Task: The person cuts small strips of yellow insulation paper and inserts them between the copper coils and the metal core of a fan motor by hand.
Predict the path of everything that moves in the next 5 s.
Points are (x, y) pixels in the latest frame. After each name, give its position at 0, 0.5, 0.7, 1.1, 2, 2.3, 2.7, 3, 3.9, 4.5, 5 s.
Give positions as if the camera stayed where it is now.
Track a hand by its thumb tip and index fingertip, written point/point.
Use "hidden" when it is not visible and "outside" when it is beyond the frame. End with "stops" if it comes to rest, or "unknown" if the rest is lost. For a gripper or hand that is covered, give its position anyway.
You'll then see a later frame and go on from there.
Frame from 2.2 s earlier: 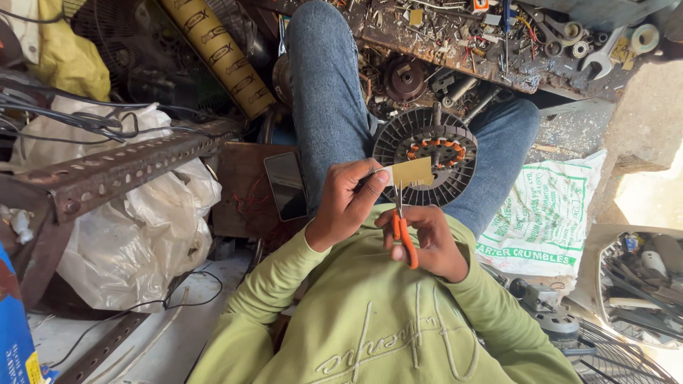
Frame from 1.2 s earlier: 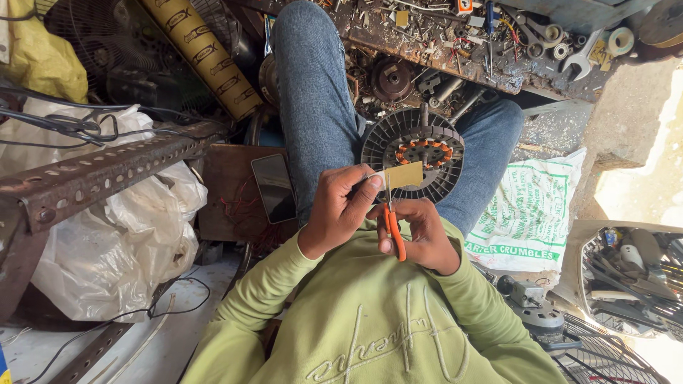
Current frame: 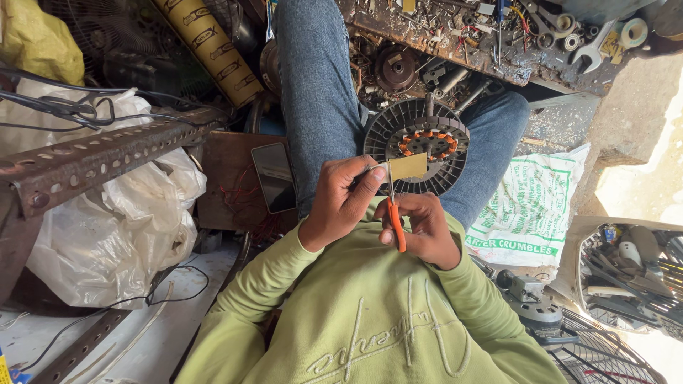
orange-handled scissors: (394, 209) (393, 208) (389, 209) (418, 211) (529, 125) (459, 128) (472, 128) (456, 122) (445, 117) (448, 116) (436, 115)
yellow insulation paper strip: (408, 166) (405, 164) (413, 138) hidden hidden hidden hidden hidden hidden hidden hidden
small white paper piece: (382, 171) (381, 169) (379, 169) (358, 153) (379, 113) (402, 115) (436, 118) (431, 115) (418, 106) (421, 106) (413, 100)
left hand: (381, 168)/(378, 182) (381, 167)/(377, 181) (380, 167)/(384, 174) (358, 149)/(365, 159) (385, 116)/(380, 118) (437, 118)/(430, 115) (438, 115)/(430, 112) (378, 70)/(375, 72) (366, 77)/(365, 75) (378, 61)/(375, 60) (379, 62)/(375, 61)
right hand: (382, 239)/(379, 218) (380, 235)/(383, 222) (377, 233)/(383, 228) (397, 235)/(404, 227) (502, 131)/(518, 118) (441, 136)/(453, 116) (437, 128)/(452, 115) (431, 120)/(446, 112) (432, 114)/(434, 110) (439, 113)/(437, 111) (423, 110)/(429, 105)

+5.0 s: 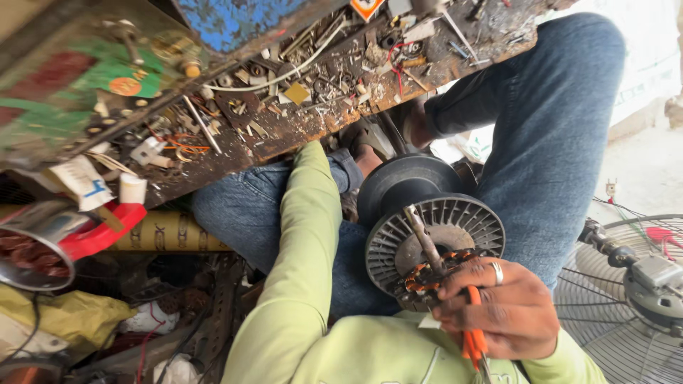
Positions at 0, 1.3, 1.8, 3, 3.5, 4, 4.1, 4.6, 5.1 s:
orange-handled scissors: (475, 339) (484, 316) (480, 316) (556, 340) (521, 355) outside outside (482, 324) (471, 323)
yellow insulation paper strip: hidden (345, 107) (417, 138) (452, 376) (459, 380) outside (465, 380) (421, 324) (419, 305)
small white paper piece: (430, 321) hidden (447, 316) (500, 345) (476, 361) hidden hidden hidden hidden
left hand: (332, 79)/(326, 74) (352, 110)/(347, 107) (408, 158)/(413, 137) (440, 381)/(434, 379) outside outside/(447, 383) (456, 381)/(447, 378) (412, 326)/(402, 323) (411, 312)/(405, 308)
right hand: (452, 330)/(455, 319) (457, 314)/(469, 305) (465, 320)/(477, 311) (512, 349)/(527, 338) (483, 363)/(499, 351) outside outside/(497, 383) (495, 323)/(485, 316) (489, 314)/(470, 314)

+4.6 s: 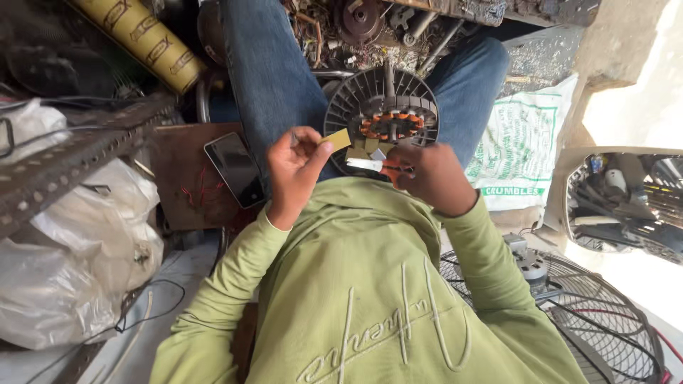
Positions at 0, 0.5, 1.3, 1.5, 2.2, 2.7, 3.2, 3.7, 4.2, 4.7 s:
orange-handled scissors: (384, 166) (374, 167) (376, 198) (388, 191) (383, 194) (390, 192) (388, 193) (388, 196) (391, 202) (392, 197)
yellow insulation paper strip: (336, 141) (339, 134) (370, 162) (371, 163) (370, 164) (370, 165) (372, 169) (371, 171) hidden hidden
left hand: (328, 139)/(320, 133) (330, 136)/(324, 134) (363, 166)/(365, 165) (363, 165)/(366, 163) (366, 169)/(367, 167) (360, 168)/(369, 167) (368, 173)/(368, 168) (367, 171)/(368, 172) (375, 184)/(376, 191) (377, 180)/(380, 192)
right hand: (395, 169)/(392, 154) (391, 166)/(380, 150) (370, 180)/(375, 176) (370, 176)/(381, 168) (371, 179)/(380, 166) (373, 179)/(384, 165) (374, 183)/(383, 168) (374, 187)/(386, 170) (375, 200)/(385, 176) (378, 196)/(384, 174)

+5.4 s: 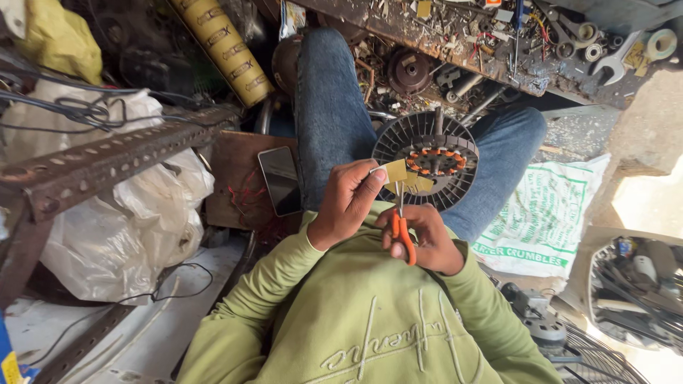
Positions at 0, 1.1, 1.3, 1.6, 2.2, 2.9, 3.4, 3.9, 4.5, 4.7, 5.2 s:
orange-handled scissors: (400, 224) (401, 221) (400, 222) (398, 222) (393, 212) (515, 195) (497, 203) (494, 202) (495, 199) (488, 193) (449, 188)
yellow insulation paper strip: (394, 171) (403, 182) (404, 180) (404, 180) (407, 177) (407, 177) hidden hidden hidden hidden hidden
small white paper piece: (378, 172) (386, 182) (386, 181) (386, 181) (384, 174) (398, 182) (387, 172) (395, 168) (395, 170) (396, 172) (396, 178)
left hand: (383, 171)/(374, 188) (388, 181)/(387, 194) (388, 180)/(382, 196) (389, 180)/(381, 197) (387, 171)/(402, 174) (401, 182)/(394, 188) (391, 178)/(393, 153) (397, 173)/(397, 147) (394, 171)/(391, 163) (396, 174)/(393, 168) (403, 208)/(406, 203)
right hand: (391, 248)/(383, 226) (389, 248)/(380, 226) (388, 247)/(382, 230) (387, 246)/(383, 234) (384, 229)/(384, 230) (486, 217)/(497, 189) (474, 222)/(486, 203) (470, 214)/(485, 197) (468, 211)/(483, 197) (460, 204)/(471, 191) (420, 205)/(429, 192)

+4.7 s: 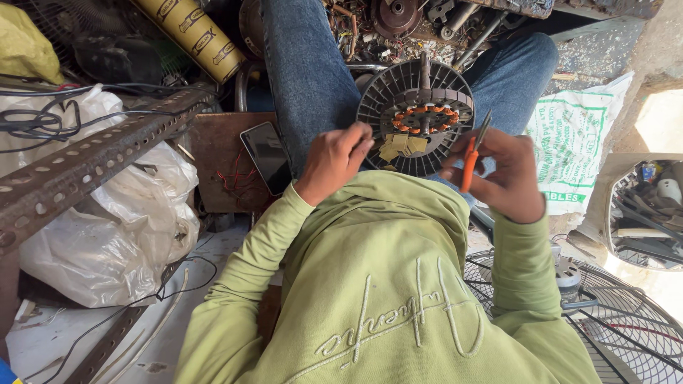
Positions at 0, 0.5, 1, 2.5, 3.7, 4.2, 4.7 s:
orange-handled scissors: (472, 156) (430, 154) (426, 159) (439, 189) (441, 192) stops
small white paper piece: (373, 141) (372, 149) (372, 158) (394, 168) (397, 174) (403, 170) (403, 169)
small yellow insulation paper piece: hidden (392, 179) (380, 149) hidden hidden hidden hidden
left hand: (372, 143)/(368, 137) (380, 184)/(382, 179) (376, 162)/(377, 165) (386, 169)/(389, 164) (390, 176)/(392, 165) (395, 172)/(395, 171) (398, 170)/(397, 172)
right hand: (442, 171)/(452, 155) (399, 177)/(409, 161) (393, 165)/(410, 153) (391, 186)/(420, 161) (398, 190)/(422, 165) (401, 188)/(428, 164) (401, 187)/(431, 165)

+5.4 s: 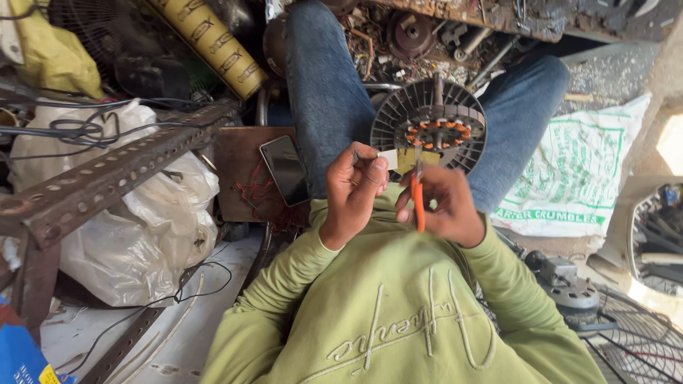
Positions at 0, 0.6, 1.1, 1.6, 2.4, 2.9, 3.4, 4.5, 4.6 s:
orange-handled scissors: (417, 190) (400, 197) (399, 197) (423, 187) (471, 148) (468, 165) (468, 162) (477, 141) (477, 141)
small white paper piece: (387, 159) (385, 164) (384, 165) (381, 160) (379, 143) outside hidden hidden hidden
left hand: (384, 163)/(383, 165) (377, 166)/(377, 170) (377, 167)/(377, 172) (374, 161)/(376, 163) (378, 145)/(378, 129) outside outside unknown
right hand: (401, 211)/(408, 187) (384, 222)/(382, 197) (384, 221)/(383, 197) (407, 200)/(414, 184) (462, 148)/(485, 142) (468, 167)/(476, 161) (471, 165)/(474, 160) (424, 158)/(423, 143) (423, 156)/(421, 136)

